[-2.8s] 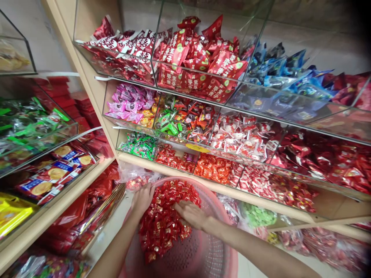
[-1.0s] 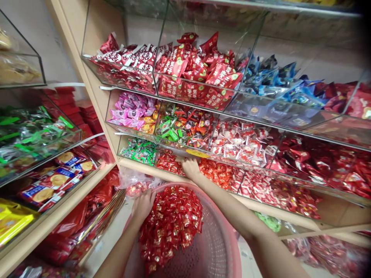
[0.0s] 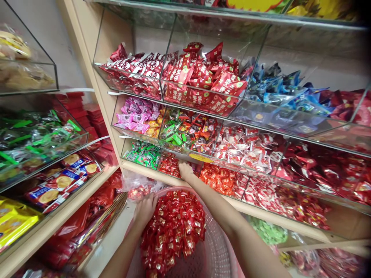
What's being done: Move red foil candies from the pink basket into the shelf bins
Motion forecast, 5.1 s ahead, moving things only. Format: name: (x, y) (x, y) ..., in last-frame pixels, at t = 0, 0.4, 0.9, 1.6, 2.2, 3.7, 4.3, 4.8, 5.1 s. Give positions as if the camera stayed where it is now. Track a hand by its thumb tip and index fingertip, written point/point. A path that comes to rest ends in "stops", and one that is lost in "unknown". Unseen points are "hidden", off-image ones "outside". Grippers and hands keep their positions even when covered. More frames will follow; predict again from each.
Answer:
right hand: (182, 169)/(180, 168) (184, 168)/(181, 168) (183, 175)/(183, 175) (182, 170)/(182, 172) (184, 174)/(182, 172) (178, 174)/(179, 171) (179, 171)/(178, 169) (180, 235)/(180, 230) (178, 230)/(177, 229)

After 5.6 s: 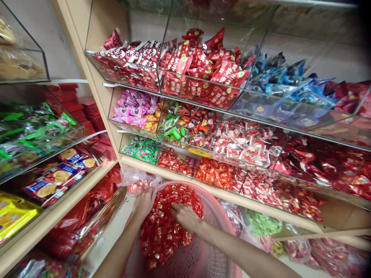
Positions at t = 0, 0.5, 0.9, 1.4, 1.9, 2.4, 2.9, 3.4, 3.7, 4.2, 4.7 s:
pink plastic basket: (183, 235) (183, 236) (183, 236) (182, 234) (182, 230) (182, 227) (182, 225) (183, 223) (182, 222) (182, 226) (182, 228)
right hand: (175, 214)/(174, 214) (179, 218)/(178, 217) (175, 225)/(173, 219) (174, 230)/(174, 214) (184, 161)/(179, 159) (180, 161)/(176, 161) (181, 159)/(177, 158) (181, 156)/(177, 155) (177, 160)/(172, 158) (174, 164)/(173, 162) (174, 164)/(174, 161)

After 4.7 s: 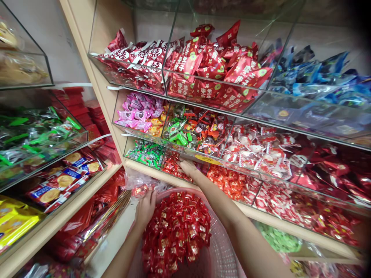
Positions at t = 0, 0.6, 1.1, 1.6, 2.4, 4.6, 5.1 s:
pink plastic basket: (188, 241) (189, 247) (189, 249) (188, 250) (189, 251) (188, 238) (188, 240)
right hand: (180, 170)/(179, 166) (184, 219)/(186, 214) (191, 239)/(191, 232) (188, 235)/(187, 234) (188, 232)/(186, 222) unknown

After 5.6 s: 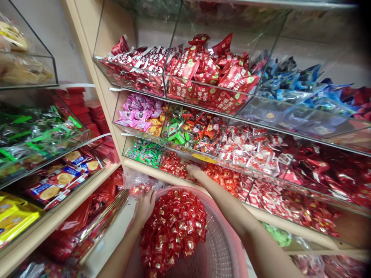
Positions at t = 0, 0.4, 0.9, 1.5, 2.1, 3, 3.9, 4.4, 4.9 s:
handful of red foil candies: (189, 173) (180, 190) (180, 210) hidden hidden hidden hidden hidden hidden
right hand: (190, 178)/(187, 173) (182, 197)/(180, 189) (184, 222)/(179, 215) (181, 212)/(175, 207) (177, 215)/(175, 217) (185, 221)/(182, 215) (187, 171)/(186, 169) (186, 174)/(186, 171) (183, 178)/(186, 176)

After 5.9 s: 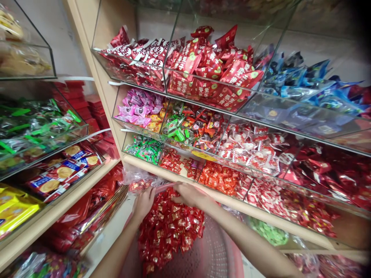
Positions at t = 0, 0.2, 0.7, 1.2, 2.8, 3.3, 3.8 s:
pink plastic basket: (183, 236) (183, 237) (183, 237) (183, 238) (182, 246) (190, 236) (195, 232)
handful of red foil candies: (175, 193) (169, 206) hidden hidden hidden hidden hidden
left hand: (155, 190)/(154, 190) (155, 190)/(154, 191) (155, 190)/(154, 191) (152, 188)/(153, 190) (148, 199)/(147, 198) (139, 220)/(136, 222) unknown
right hand: (174, 198)/(176, 194) (168, 215)/(167, 206) (168, 213)/(166, 209) (154, 231)/(156, 219) (233, 235)/(221, 221) (226, 215)/(215, 208) (225, 206)/(218, 204)

